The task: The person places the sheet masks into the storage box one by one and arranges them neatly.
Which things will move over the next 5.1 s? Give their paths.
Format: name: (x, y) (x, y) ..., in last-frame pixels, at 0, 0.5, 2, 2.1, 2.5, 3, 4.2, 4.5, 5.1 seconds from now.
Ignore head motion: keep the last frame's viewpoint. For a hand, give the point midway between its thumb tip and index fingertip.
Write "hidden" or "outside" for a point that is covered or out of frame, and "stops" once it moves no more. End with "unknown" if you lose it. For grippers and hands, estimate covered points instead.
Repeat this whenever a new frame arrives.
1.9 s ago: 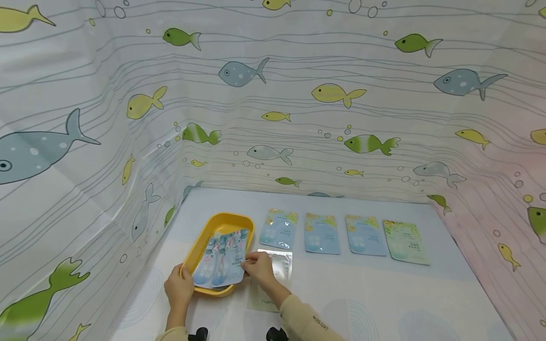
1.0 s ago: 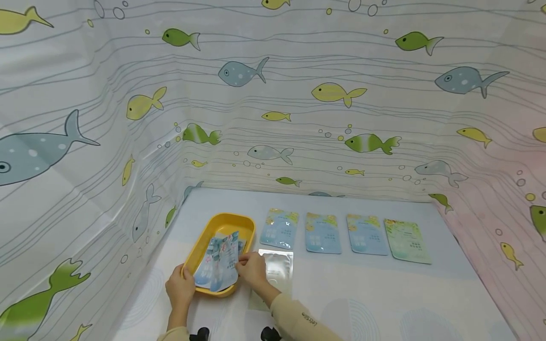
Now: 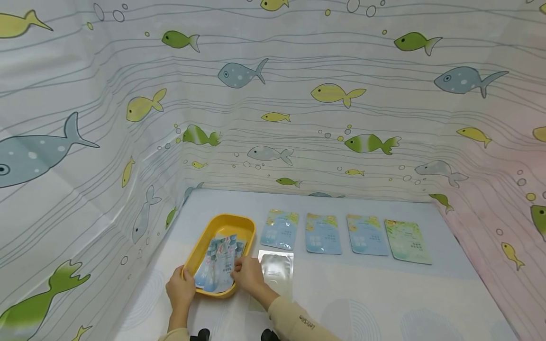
right hand: (228, 272) (229, 270) (269, 281) (270, 281) (273, 280) (279, 281) (283, 288) (282, 288) (282, 283)

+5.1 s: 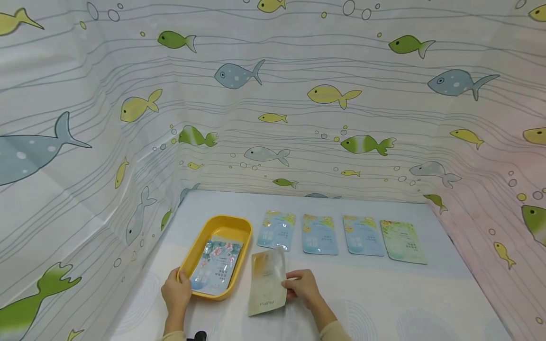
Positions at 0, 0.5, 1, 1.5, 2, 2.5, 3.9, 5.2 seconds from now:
silvery cream sheet mask packet: (268, 281) (269, 269) (263, 257) (253, 252) (248, 252) (237, 254) (219, 262) (217, 265)
right hand: (278, 284) (280, 272) (275, 261) (264, 257) (257, 257) (246, 258) (225, 266) (225, 270)

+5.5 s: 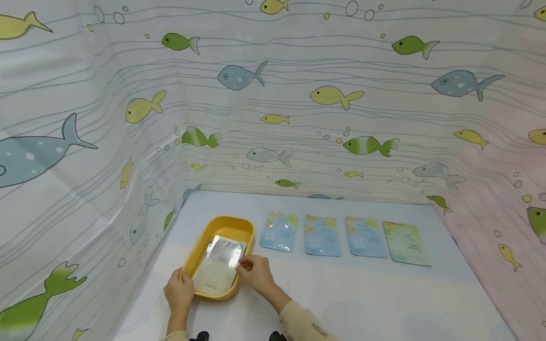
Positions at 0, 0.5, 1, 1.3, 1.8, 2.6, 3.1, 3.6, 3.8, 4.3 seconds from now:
right hand: (232, 268) (253, 259) (283, 250) (303, 245) (331, 240) (362, 237) (379, 242) (397, 243) (402, 245) (416, 250)

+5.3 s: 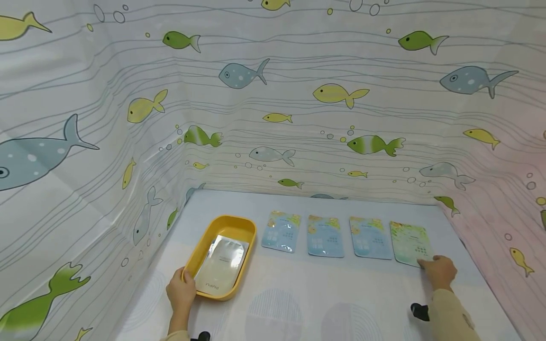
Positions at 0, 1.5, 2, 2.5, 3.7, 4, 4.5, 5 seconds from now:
green leafy sheet mask packet: (412, 243) (413, 248) (412, 251) hidden (390, 232) (379, 229) (361, 225) (337, 225)
right hand: (426, 263) (430, 271) (425, 276) unknown

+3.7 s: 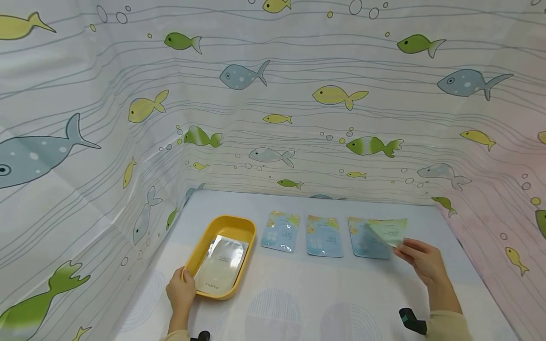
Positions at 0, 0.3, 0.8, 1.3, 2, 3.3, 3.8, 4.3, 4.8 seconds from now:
green leafy sheet mask packet: (389, 231) (378, 229) (361, 225) (337, 224) (302, 230) (249, 246) (236, 254) (219, 264) (222, 259)
right hand: (398, 243) (388, 241) (368, 239) (343, 238) (309, 242) (252, 258) (239, 265) (230, 272) (231, 270)

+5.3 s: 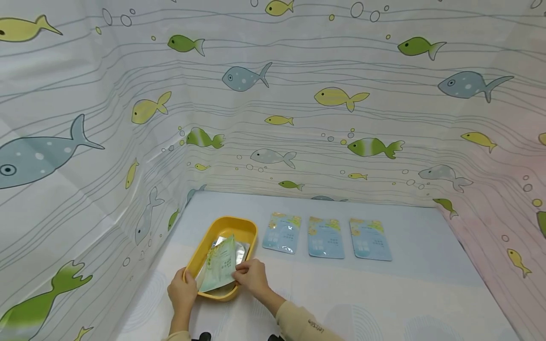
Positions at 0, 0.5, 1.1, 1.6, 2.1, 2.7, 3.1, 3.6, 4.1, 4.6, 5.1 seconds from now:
right hand: (228, 275) (232, 276) (253, 266) (280, 257) (313, 248) (341, 244) (367, 244) (383, 249) (384, 253) (386, 256) (385, 263)

